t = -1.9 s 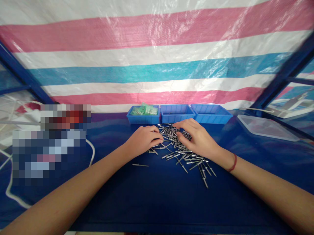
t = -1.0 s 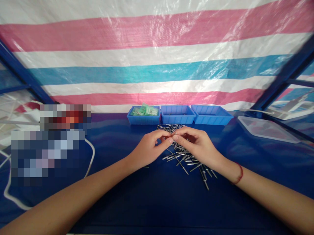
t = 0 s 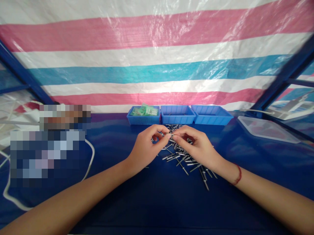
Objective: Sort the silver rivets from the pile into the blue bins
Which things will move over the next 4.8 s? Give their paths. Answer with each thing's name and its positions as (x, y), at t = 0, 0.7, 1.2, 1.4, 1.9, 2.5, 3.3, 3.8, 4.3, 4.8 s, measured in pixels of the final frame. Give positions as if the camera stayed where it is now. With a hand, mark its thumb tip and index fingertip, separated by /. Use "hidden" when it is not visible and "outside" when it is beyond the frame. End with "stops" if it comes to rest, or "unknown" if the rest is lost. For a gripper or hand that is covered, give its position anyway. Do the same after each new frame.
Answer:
silver rivet: (171, 134) (190, 107) hidden hidden hidden hidden hidden hidden hidden hidden
silver rivet: hidden hidden hidden hidden hidden (169, 139) (172, 136) (171, 135) (175, 131) (187, 114)
left hand: (168, 136)/(169, 134) (169, 145)/(173, 146) (153, 136)/(157, 139) (157, 145)/(159, 146) (165, 139)/(164, 140) (170, 140)/(172, 133) (170, 137)/(170, 136) (169, 137)/(170, 136) (167, 134)/(169, 134) (170, 146)/(175, 145)
right hand: (174, 137)/(172, 138) (191, 109)/(190, 112) (183, 118)/(183, 122) (181, 126)/(180, 129) (176, 135)/(176, 140) (171, 140)/(172, 148) (172, 139)/(172, 147) (174, 139)/(173, 135) (178, 133)/(177, 132) (192, 117)/(188, 115)

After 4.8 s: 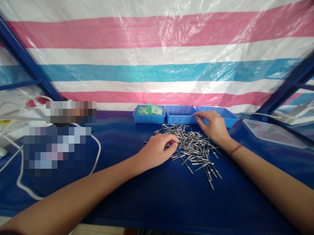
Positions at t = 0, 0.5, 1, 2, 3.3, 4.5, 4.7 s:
silver rivet: (149, 163) (149, 163) (149, 163) (149, 163) (156, 144) (174, 138) (175, 140)
left hand: (176, 144)/(180, 144) (176, 145)/(181, 147) (177, 146)/(180, 148) (171, 144)/(175, 145) (158, 146)/(157, 146) (174, 139)/(172, 140) (178, 142)/(175, 142)
right hand: (197, 117)/(193, 115) (198, 118)/(192, 114) (195, 119)/(192, 116) (197, 120)/(197, 111) (183, 135)/(181, 139) (180, 137)/(178, 137) (180, 137)/(179, 138)

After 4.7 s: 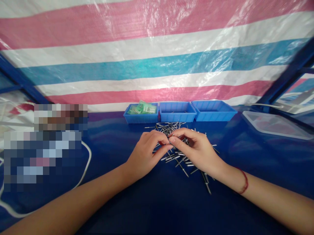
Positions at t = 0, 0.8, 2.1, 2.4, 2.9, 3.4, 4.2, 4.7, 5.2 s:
silver rivet: (169, 140) (175, 124) hidden hidden hidden hidden hidden hidden hidden
silver rivet: hidden hidden hidden hidden (153, 142) (169, 138) (167, 137) (195, 109) hidden
left hand: (169, 145)/(167, 145) (162, 139)/(161, 128) (153, 141)/(150, 141) (152, 138)/(153, 142) (154, 134)/(155, 136) (168, 142)/(170, 141) (165, 142)/(163, 136) (165, 142)/(166, 131) (153, 146)/(147, 146)
right hand: (171, 139)/(170, 140) (180, 126)/(178, 129) (180, 134)/(175, 136) (179, 136)/(173, 138) (175, 140)/(170, 142) (171, 140)/(167, 140) (168, 143)/(166, 144) (198, 109)/(198, 110) (187, 124)/(184, 125)

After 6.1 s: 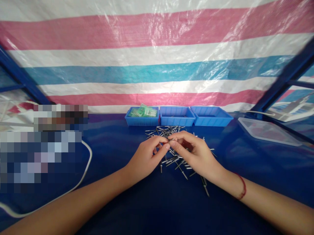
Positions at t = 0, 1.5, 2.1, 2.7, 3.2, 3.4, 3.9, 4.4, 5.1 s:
left hand: (168, 145)/(169, 147) (165, 148)/(170, 148) (162, 132)/(166, 132) (165, 135)/(164, 135) (163, 135)/(165, 135) (162, 136)/(160, 137) (161, 134)/(161, 133) (159, 134)/(159, 135) (162, 134)/(163, 135)
right hand: (172, 144)/(169, 141) (177, 111)/(179, 113) (187, 130)/(186, 134) (181, 137)/(178, 140) (180, 137)/(179, 142) (180, 138)/(180, 143) (180, 139)/(180, 144) (184, 136)/(186, 142) (191, 136)/(194, 142)

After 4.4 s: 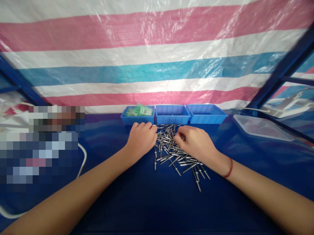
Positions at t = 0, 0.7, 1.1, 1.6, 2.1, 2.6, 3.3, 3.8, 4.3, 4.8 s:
left hand: (154, 132)/(154, 133) (157, 132)/(158, 134) (159, 134)/(160, 134) (154, 129)/(154, 130) (164, 134)/(165, 135) (168, 137)/(170, 136) (162, 135)/(165, 133) (151, 130)/(155, 129) (144, 134)/(143, 135) (153, 139)/(152, 140)
right hand: (178, 134)/(180, 140) (185, 134)/(189, 140) (183, 135)/(187, 140) (178, 134)/(182, 139) (171, 136)/(168, 134) (169, 138)/(169, 145) (172, 136)/(172, 141) (179, 104)/(180, 107) (181, 128)/(180, 127) (177, 133)/(175, 135)

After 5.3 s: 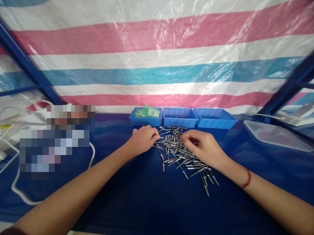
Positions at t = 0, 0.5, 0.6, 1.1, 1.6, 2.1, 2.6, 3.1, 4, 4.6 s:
silver rivet: hidden (179, 137) (179, 137) (178, 137) (179, 136) (189, 117) hidden hidden hidden hidden
left hand: (158, 135)/(158, 139) (180, 141)/(181, 143) (180, 142)/(182, 142) (179, 141)/(180, 141) (176, 138)/(176, 138) (175, 139)/(173, 127) (165, 134)/(168, 120) (168, 139)/(173, 137) (167, 139)/(171, 139) (174, 138)/(176, 137)
right hand: (183, 139)/(182, 144) (181, 138)/(178, 140) (181, 138)/(179, 138) (181, 139)/(178, 137) (180, 140)/(178, 145) (193, 121)/(191, 123) (189, 115)/(188, 113) (191, 129)/(188, 130) (186, 134)/(182, 137) (180, 139)/(177, 139)

